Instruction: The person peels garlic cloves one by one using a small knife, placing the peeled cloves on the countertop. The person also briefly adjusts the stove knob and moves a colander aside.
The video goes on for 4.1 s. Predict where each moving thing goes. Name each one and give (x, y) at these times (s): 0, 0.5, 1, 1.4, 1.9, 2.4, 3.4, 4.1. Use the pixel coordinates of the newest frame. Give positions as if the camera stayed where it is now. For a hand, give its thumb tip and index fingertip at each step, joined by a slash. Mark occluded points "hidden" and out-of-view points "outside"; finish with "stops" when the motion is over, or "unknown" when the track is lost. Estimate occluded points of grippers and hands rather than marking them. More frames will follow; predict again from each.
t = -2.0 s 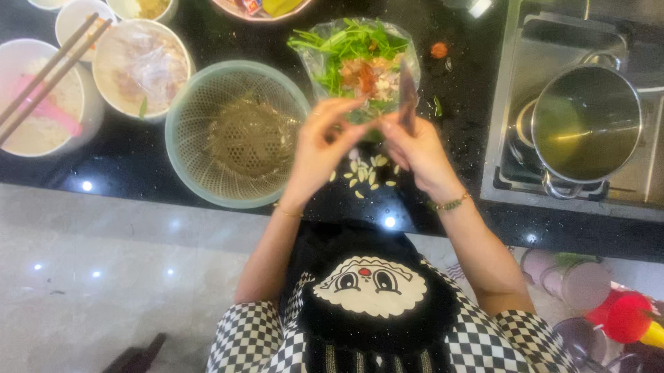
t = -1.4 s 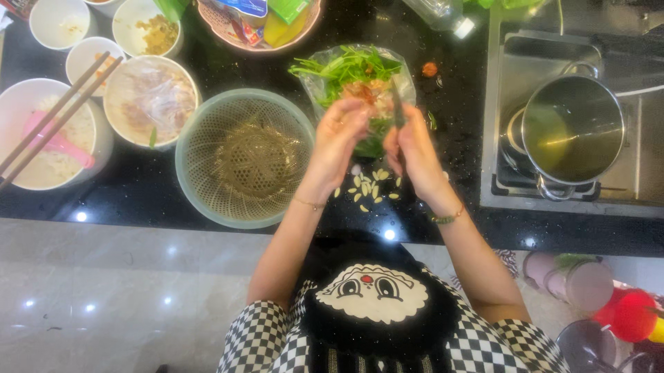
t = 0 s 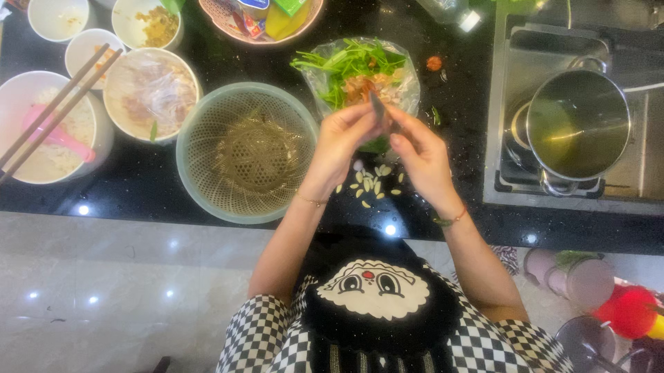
left hand: (372, 116)/(381, 104) (372, 112)/(385, 97) (369, 106)/(384, 97) (371, 111)/(380, 98) (372, 113)/(379, 105) (380, 115)/(385, 102) (368, 112)/(370, 93) (375, 113)/(376, 96)
right hand: (392, 140)/(392, 109) (390, 144)/(396, 104) (387, 145)/(393, 103) (386, 143)/(389, 107) (387, 136)/(385, 114) (403, 123)/(391, 117) (381, 131)/(382, 94) (394, 122)/(386, 97)

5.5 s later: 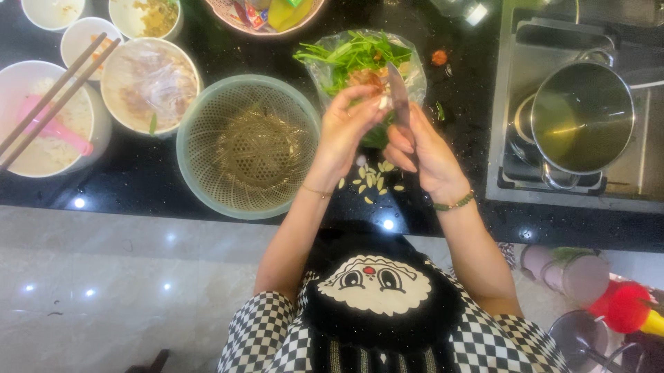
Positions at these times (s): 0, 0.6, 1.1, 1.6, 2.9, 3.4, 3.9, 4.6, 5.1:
small black-handled knife: (400, 106) (382, 104) (396, 102) (396, 102) (353, 101) (367, 102) (368, 98) (382, 57) (412, 55)
garlic clove: (383, 103) (379, 102) (388, 103) (385, 101) (355, 100) (356, 99) (350, 100) (339, 107) (376, 113)
left hand: (374, 107)/(373, 89) (374, 107)/(376, 95) (386, 117)/(384, 101) (379, 106)/(382, 99) (347, 106)/(351, 96) (344, 105)/(348, 94) (345, 107)/(348, 94) (335, 113)/(336, 101) (370, 119)/(370, 107)
right hand: (415, 107)/(391, 108) (394, 124)/(386, 100) (406, 109)/(396, 111) (405, 108)/(398, 113) (363, 124)/(364, 91) (376, 111)/(363, 94) (378, 108)/(365, 86) (384, 74)/(391, 72) (397, 78)/(420, 53)

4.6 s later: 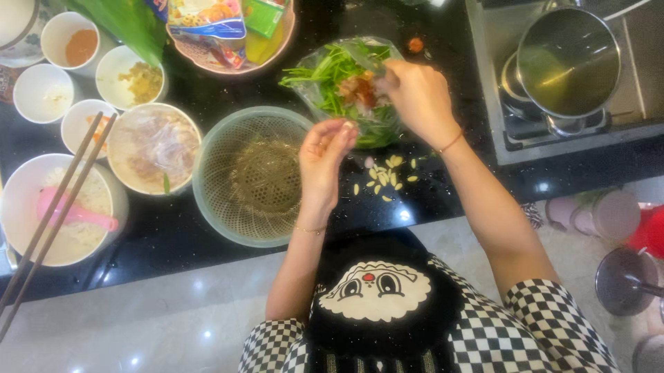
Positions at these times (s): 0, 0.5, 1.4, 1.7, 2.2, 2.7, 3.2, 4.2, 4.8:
small black-handled knife: (376, 68) (410, 58) (560, 82) (611, 136) (607, 130) (568, 133) (554, 126) (528, 101) (455, 103)
garlic clove: (348, 125) (383, 122) (475, 140) (543, 157) hidden hidden hidden hidden hidden
left hand: (345, 133)/(343, 121) (379, 129)/(376, 118) (471, 149)/(471, 134) (539, 156)/(542, 153) (526, 145)/(530, 143) (497, 141)/(492, 144) (527, 134)/(525, 137) (510, 131)/(515, 111) (462, 149)/(459, 130)
right hand: (381, 83)/(386, 79) (395, 85)/(411, 56) (546, 113)/(564, 73) (594, 156)/(624, 130) (591, 148)/(625, 112) (573, 147)/(572, 125) (555, 126)/(557, 124) (533, 117)/(523, 96) (462, 112)/(459, 82)

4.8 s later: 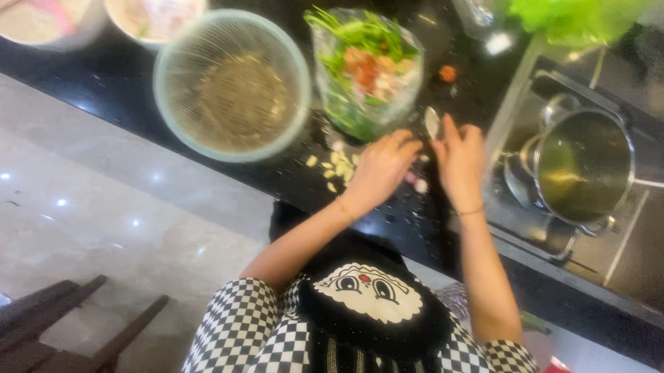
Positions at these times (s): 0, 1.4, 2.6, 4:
small black-handled knife: (434, 130) (413, 135) stops
clear plastic bag of vegetable scraps: (368, 73) (352, 74) outside (405, 4)
pale green plastic colander: (232, 86) (232, 86) (232, 86) (391, 96)
left hand: (410, 163)/(417, 144) (321, 38)/(321, 31) outside (255, 18)/(248, 6)
right hand: (436, 145)/(449, 115) (396, 88)/(395, 92) outside (423, 149)/(435, 131)

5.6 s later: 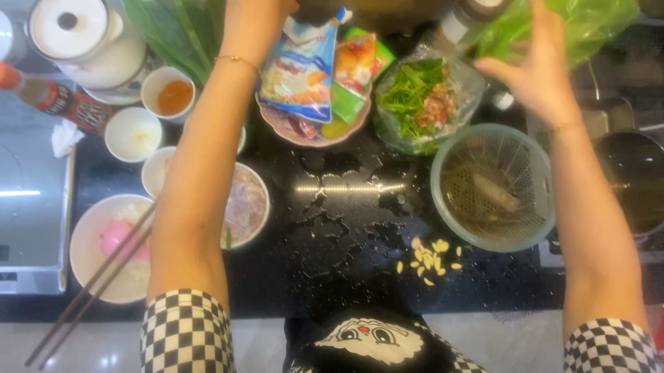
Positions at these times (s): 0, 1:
round wooden cutting board: (384, 10) outside
left hand: (290, 6)/(285, 4) outside

